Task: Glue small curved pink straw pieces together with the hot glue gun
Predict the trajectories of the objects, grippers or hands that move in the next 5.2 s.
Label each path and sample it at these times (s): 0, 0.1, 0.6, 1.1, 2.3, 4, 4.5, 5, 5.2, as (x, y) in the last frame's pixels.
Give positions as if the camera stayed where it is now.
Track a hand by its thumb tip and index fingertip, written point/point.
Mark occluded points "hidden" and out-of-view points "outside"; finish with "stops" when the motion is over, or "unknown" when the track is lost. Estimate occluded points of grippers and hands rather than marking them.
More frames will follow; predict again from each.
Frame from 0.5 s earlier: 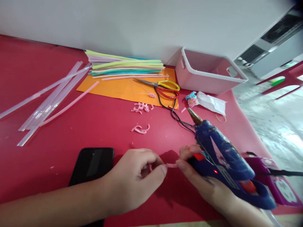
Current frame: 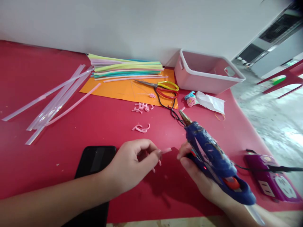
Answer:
blue hot glue gun: (213, 159) (205, 160) (186, 163) (185, 163) (188, 166) (213, 174) (206, 166) (204, 167) (202, 168)
small curved pink straw piece: (165, 151) (160, 142) (152, 135) (151, 135) (154, 133) (166, 159) (167, 156) stops
left hand: (162, 152)/(158, 162) (158, 144)/(153, 153) (148, 137)/(147, 145) (149, 138)/(145, 147) (148, 137)/(149, 146) (159, 162)/(158, 168) (158, 163)/(160, 166) (159, 162)/(160, 162) (159, 159)/(159, 163)
right hand: (179, 157)/(181, 157) (181, 157)/(183, 151) (177, 164)/(176, 154) (175, 165)/(175, 154) (176, 165)/(174, 157) (173, 163)/(174, 158) (177, 159)/(183, 158) (173, 159)/(176, 159) (172, 159)/(174, 156)

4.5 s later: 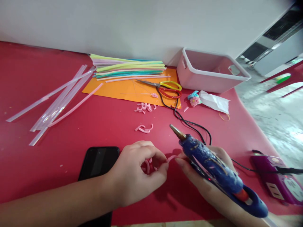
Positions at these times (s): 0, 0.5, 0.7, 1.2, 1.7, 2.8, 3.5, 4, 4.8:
blue hot glue gun: (214, 168) (211, 169) (210, 170) (212, 169) (220, 173) (199, 168) (198, 165) (200, 168) (206, 176)
small curved pink straw piece: (172, 157) (172, 156) (171, 156) (172, 156) (169, 146) (163, 134) (161, 133) (161, 134) (163, 135)
left hand: (163, 164)/(165, 168) (164, 163)/(165, 163) (164, 160)/(164, 164) (165, 161)/(166, 165) (163, 154)/(159, 161) (159, 147)/(155, 147) (156, 142)/(153, 145) (157, 142)/(154, 145) (159, 145)/(155, 150)
right hand: (182, 161)/(188, 159) (178, 160)/(181, 160) (177, 160)/(180, 157) (177, 158)/(177, 155) (185, 161)/(188, 159) (187, 163)/(185, 161) (187, 162)/(185, 160) (187, 163)/(186, 163) (188, 164)/(186, 164)

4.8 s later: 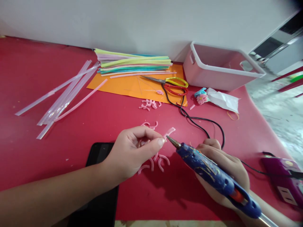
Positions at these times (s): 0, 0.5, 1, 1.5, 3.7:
blue hot glue gun: (214, 177) (211, 175) (212, 173) (210, 176) (249, 166)
small curved pink straw piece: (169, 132) (171, 134) (171, 134) (171, 134) (178, 151)
left hand: (164, 142)/(160, 147) (167, 143)/(163, 147) (166, 143)/(162, 148) (167, 144)/(162, 148) (167, 156)/(165, 165)
right hand: (194, 164)/(192, 163) (193, 164)/(191, 164) (194, 163)/(195, 163) (193, 165)/(191, 164) (196, 152)/(196, 150)

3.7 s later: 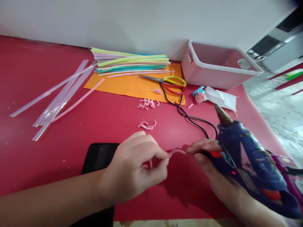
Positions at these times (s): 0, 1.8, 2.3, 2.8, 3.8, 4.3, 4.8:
blue hot glue gun: (246, 164) (251, 161) (245, 149) (243, 149) (243, 166) (243, 176) (235, 191)
small curved pink straw piece: (176, 151) (185, 163) (169, 137) (166, 134) (178, 161) (178, 161) (176, 158)
left hand: (165, 156)/(163, 165) (171, 165)/(175, 171) (168, 144)/(157, 149) (162, 141)/(156, 145) (168, 161)/(169, 168) (170, 169)/(171, 167) (167, 161)/(166, 164)
right hand: (194, 151)/(194, 149) (190, 161)/(201, 150) (198, 155)/(196, 149) (197, 154)/(196, 151) unknown

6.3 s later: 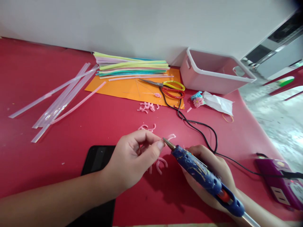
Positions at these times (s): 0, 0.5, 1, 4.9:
blue hot glue gun: (205, 177) (204, 177) (226, 173) (228, 172)
small curved pink straw piece: (170, 137) (169, 137) (174, 140) (177, 165)
left hand: (165, 144)/(161, 150) (164, 143)/(160, 150) (161, 145)/(159, 152) (170, 163)/(169, 167)
right hand: (183, 166)/(187, 162) (182, 167)/(186, 162) (187, 158)/(191, 159) (177, 179)/(191, 166)

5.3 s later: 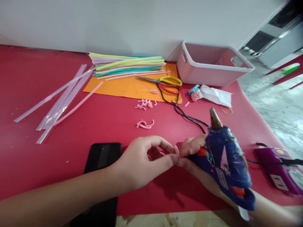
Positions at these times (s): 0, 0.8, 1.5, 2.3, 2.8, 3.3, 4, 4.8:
blue hot glue gun: (224, 162) (223, 158) (244, 151) (251, 154) (218, 157) (218, 157) (228, 163) (223, 165)
small curved pink straw piece: (177, 150) (176, 163) (183, 158) (180, 150) (163, 130) (165, 134) (165, 132) (165, 137)
left hand: (180, 157)/(175, 158) (169, 167)/(172, 169) (180, 165)/(175, 164) (179, 152)/(169, 156) (164, 133)/(158, 137) (167, 137)/(159, 141) (164, 135)/(157, 141) (162, 137)/(158, 144)
right hand: (175, 164)/(186, 154) (177, 159)/(191, 152) (187, 147)/(205, 147) (192, 146)/(199, 148) (185, 152)/(187, 151) (187, 152)/(187, 152) (190, 151)/(192, 153) (191, 157)/(193, 157)

